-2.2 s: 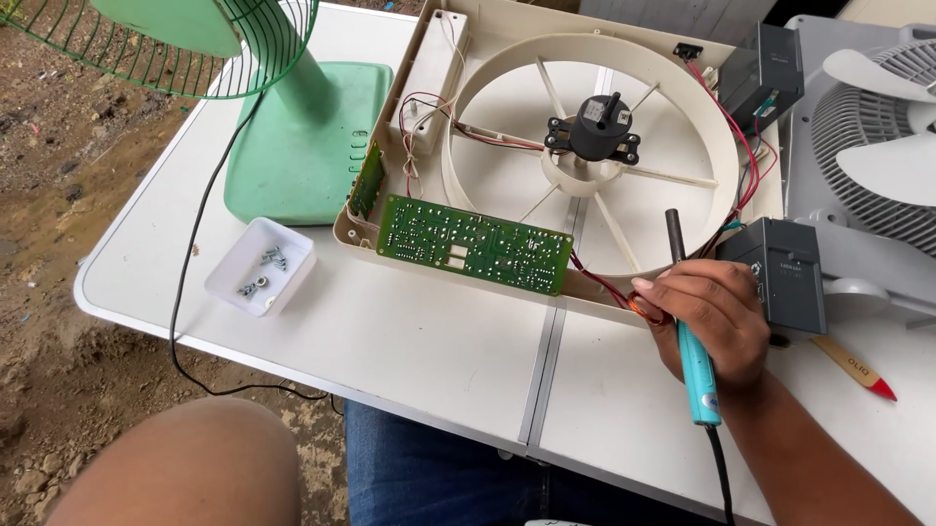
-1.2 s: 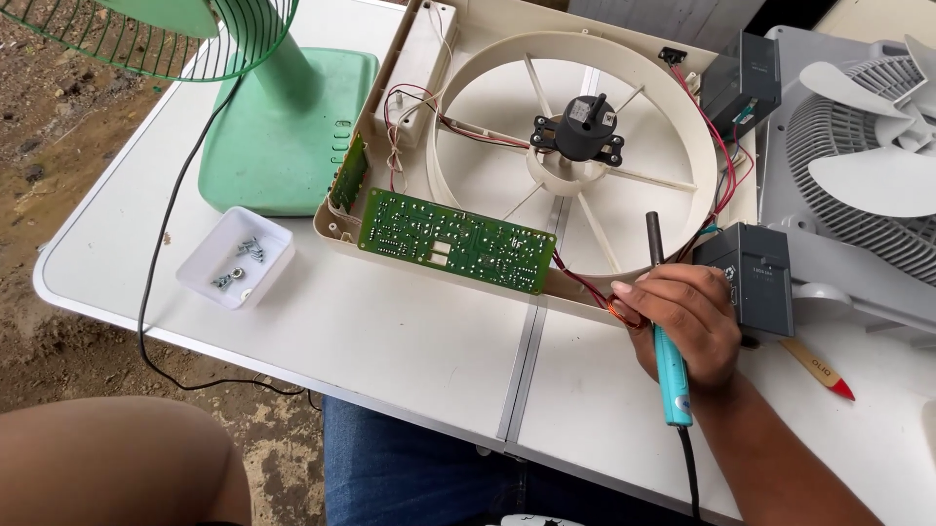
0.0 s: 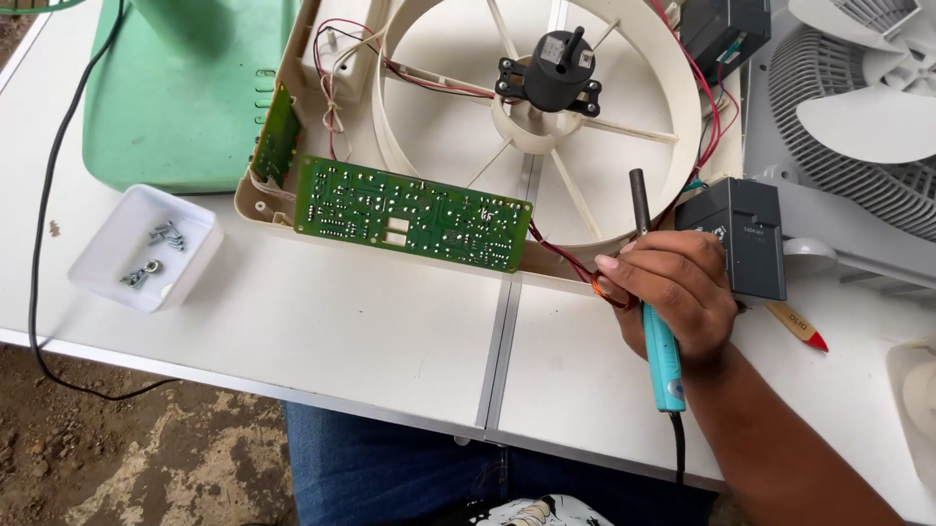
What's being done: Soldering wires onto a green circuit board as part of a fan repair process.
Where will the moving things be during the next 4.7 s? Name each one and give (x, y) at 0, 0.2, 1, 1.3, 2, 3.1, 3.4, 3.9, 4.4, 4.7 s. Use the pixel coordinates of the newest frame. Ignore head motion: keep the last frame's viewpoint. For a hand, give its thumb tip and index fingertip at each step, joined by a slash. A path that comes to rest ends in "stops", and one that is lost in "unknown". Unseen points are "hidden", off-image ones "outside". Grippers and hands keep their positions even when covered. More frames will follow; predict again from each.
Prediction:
turquoise soldering iron: (654, 302) (651, 303) (648, 308) (646, 312) (656, 317) (656, 198) (661, 205) (663, 217) (661, 228) (663, 230)
small orange coil of solder wire: (610, 291) (606, 291) (599, 288) (605, 310) (437, 45) (429, 131) (427, 125) (440, 140) stops
left hand: (263, 409)/(237, 398) outside/(239, 525) (570, 326)/(612, 294) (583, 308)/(601, 309) (453, 45)/(461, 51) (459, 117)/(463, 107) (458, 110)/(461, 110) (469, 131)/(472, 125) stops
right hand: (601, 277)/(604, 264) (598, 279)/(603, 265) (598, 277)/(597, 270) (600, 281)/(593, 270) (673, 369)/(639, 272) (673, 147)/(657, 183) (668, 155)/(655, 189) (659, 167)/(660, 198) (650, 182)/(654, 211) (649, 185)/(651, 213)

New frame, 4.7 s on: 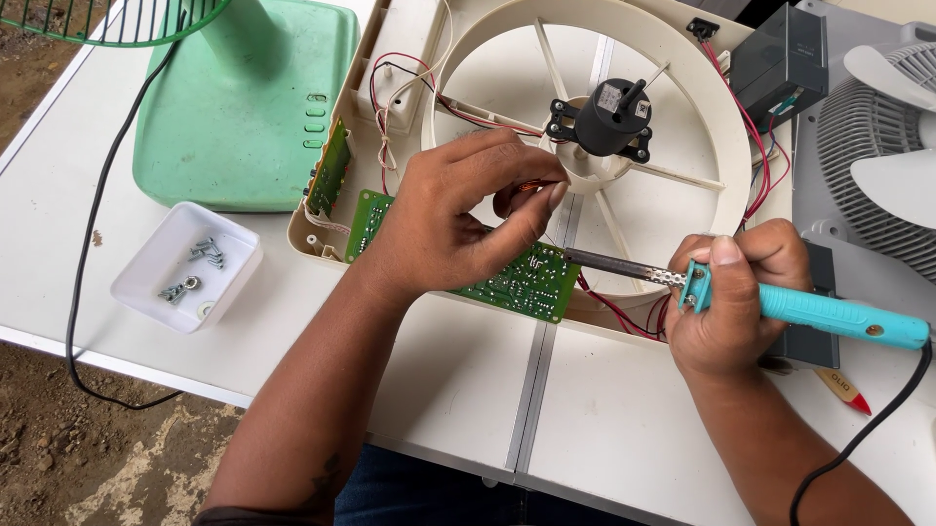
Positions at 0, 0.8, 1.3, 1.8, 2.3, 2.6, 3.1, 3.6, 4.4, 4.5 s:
turquoise soldering iron: (736, 292) (742, 291) (739, 291) (741, 292) (743, 295) (748, 295) (743, 299) (730, 310) stops
small orange coil of solder wire: (525, 193) (513, 170) (516, 168) (519, 181) (520, 187) (538, 220) (563, 219) (552, 211) (510, 169) (499, 157)
left hand: (558, 187)/(564, 182) (545, 159)/(547, 166) (543, 159)/(547, 170) (555, 172)/(558, 173) (552, 174)/(556, 176) (557, 206)/(563, 204) (575, 217)/(583, 206) (570, 203)/(577, 192) (537, 154)/(543, 154) (527, 144)/(534, 139)
right hand: (725, 246)/(721, 272) (739, 249)/(730, 267) (734, 249)/(727, 265) (738, 249)/(732, 266) (745, 252)/(734, 268) (753, 250)/(735, 263) (741, 255)/(734, 272) (721, 267)/(715, 279) (727, 263)/(709, 268) (730, 271)/(710, 269)

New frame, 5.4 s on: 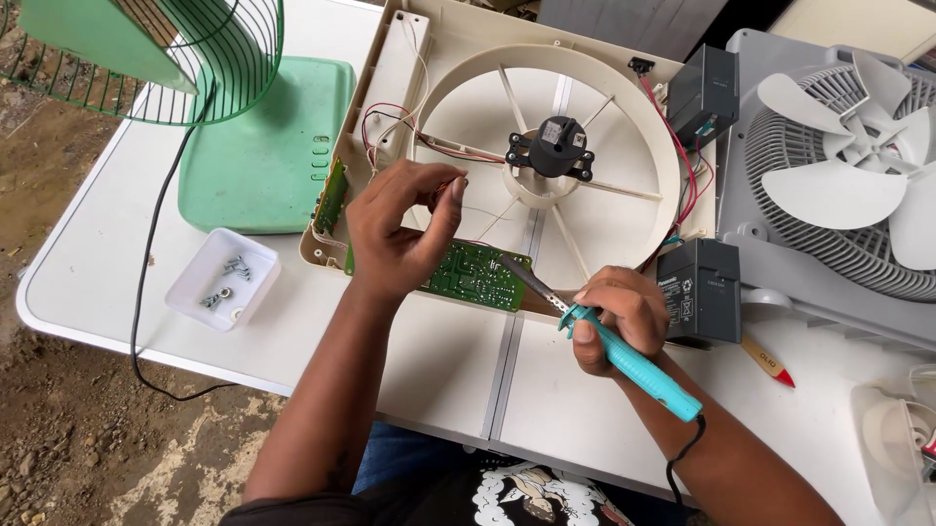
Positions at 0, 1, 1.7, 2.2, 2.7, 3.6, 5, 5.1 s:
turquoise soldering iron: (595, 332) (739, 392) (709, 382) (674, 394) (633, 355) (603, 351) (581, 347) (581, 347)
small orange coil of solder wire: (443, 188) (520, 307) (442, 249) (446, 230) (463, 243) (478, 252) (477, 261) (476, 260)
left hand: (456, 179)/(464, 174) (519, 319)/(524, 303) (440, 252)/(449, 238) (443, 243)/(445, 226) (462, 256)/(462, 241) (471, 260)/(481, 249) (472, 274)/(484, 259) (471, 274)/(481, 258)
right hand: (580, 323)/(582, 304) (730, 388)/(773, 385) (697, 371)/(738, 364) (661, 394)/(696, 377) (618, 353)/(635, 329) (580, 344)/(600, 323) (558, 342)/(576, 320) (560, 341)/(577, 320)

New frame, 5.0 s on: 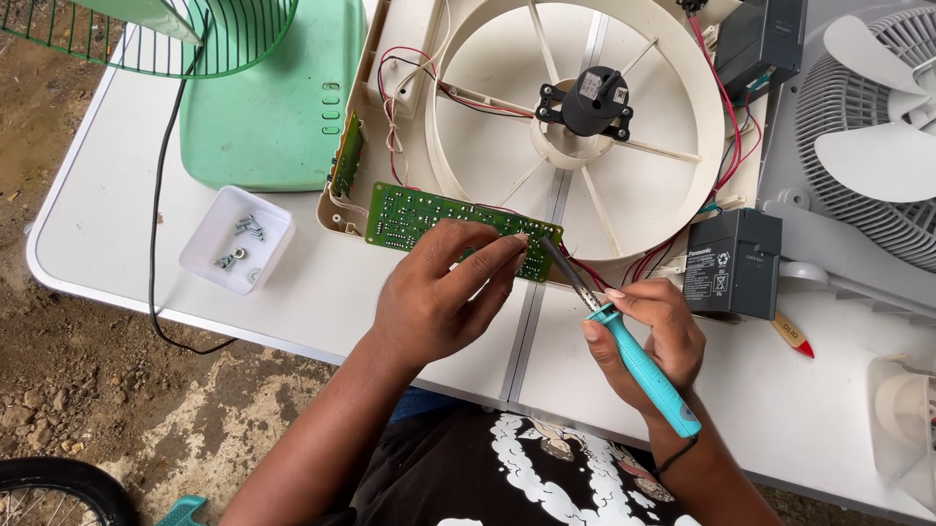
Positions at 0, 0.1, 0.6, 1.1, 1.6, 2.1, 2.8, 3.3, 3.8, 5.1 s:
turquoise soldering iron: (616, 329) (616, 328) (630, 331) (612, 338) (596, 333) (609, 341) (679, 379) (741, 361) (673, 375) (692, 334)
small orange coil of solder wire: (518, 243) (516, 242) (507, 239) (494, 250) (493, 253) (440, 232) (546, 251) (617, 299) (601, 285) (481, 226)
left hand: (510, 255)/(526, 243) (508, 255)/(524, 242) (498, 253)/(512, 239) (486, 260)/(500, 248) (487, 263)/(501, 248) (440, 244)/(446, 229) (531, 268)/(538, 246) (616, 319)/(622, 298) (585, 299)/(593, 280) (468, 239)/(481, 219)
right hand: (592, 322)/(612, 300) (594, 321)/(613, 301) (602, 325)/(625, 303) (586, 332)/(605, 308) (572, 329)/(590, 303) (585, 339)/(605, 314) (663, 348)/(654, 333) (674, 369)/(694, 336) (671, 437)/(622, 407) (675, 358)/(685, 346)

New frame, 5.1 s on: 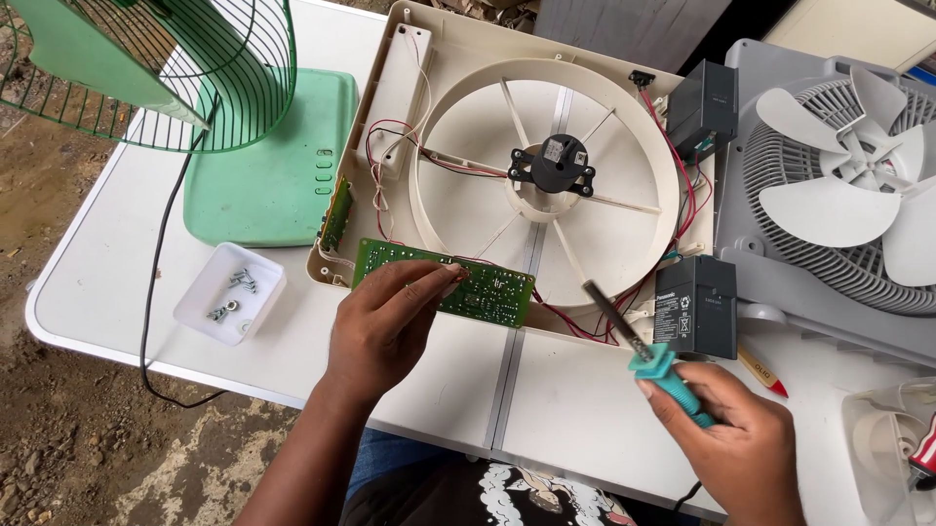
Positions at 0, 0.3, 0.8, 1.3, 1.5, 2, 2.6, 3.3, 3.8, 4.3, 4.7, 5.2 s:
turquoise soldering iron: (660, 371) (630, 347) (628, 347) (620, 342) (624, 340) (625, 338) (623, 340) (618, 340) (615, 342) (613, 340) (614, 342) (626, 346)
small orange coil of solder wire: (456, 273) (455, 276) (453, 278) (453, 279) (454, 280) (450, 282) (459, 282) (461, 288) (462, 288) (462, 289) (448, 293) (397, 288)
left hand: (445, 285)/(456, 267) (442, 286)/(452, 269) (444, 290)/(451, 272) (443, 292)/(452, 273) (443, 292)/(452, 275) (440, 295)/(449, 277) (446, 296)/(455, 276) (443, 297)/(458, 284) (444, 297)/(458, 283) (447, 299)/(459, 283) (428, 297)/(443, 283) (388, 295)/(394, 282)
right hand: (646, 395)/(655, 383) (650, 391)/(659, 357) (640, 370)/(655, 348) (633, 362)/(648, 340) (636, 362)/(652, 341) (638, 360)/(656, 339) (636, 361)/(652, 341) (633, 361)/(649, 341) (628, 363)/(641, 341) (627, 363)/(640, 340) (625, 366)/(640, 343) (646, 375)/(658, 351)

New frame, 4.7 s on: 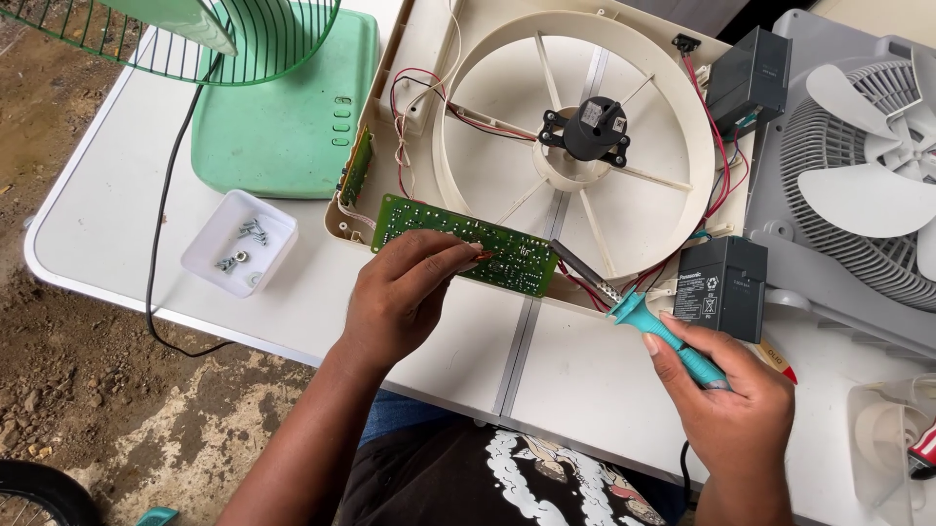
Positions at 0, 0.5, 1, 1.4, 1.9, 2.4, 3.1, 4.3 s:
turquoise soldering iron: (643, 319) (656, 324) (647, 337) (591, 338) (609, 335) (612, 347) (575, 308) (567, 302)
small orange coil of solder wire: (480, 257) (430, 247) (399, 271) (410, 278) (414, 278) (415, 264) (376, 248) (389, 265)
left hand: (458, 260)/(477, 246) (419, 255)/(427, 241) (392, 279)/(396, 266) (404, 290)/(404, 274) (407, 287)/(406, 273) (406, 273)/(410, 258) (371, 258)/(371, 243) (379, 276)/(384, 259)
right hand: (653, 343)/(671, 322) (675, 354)/(690, 330) (658, 387)/(685, 353) (600, 412)/(602, 371) (622, 406)/(634, 363) (640, 402)/(657, 363) (595, 355)/(613, 326) (588, 344)/(600, 319)

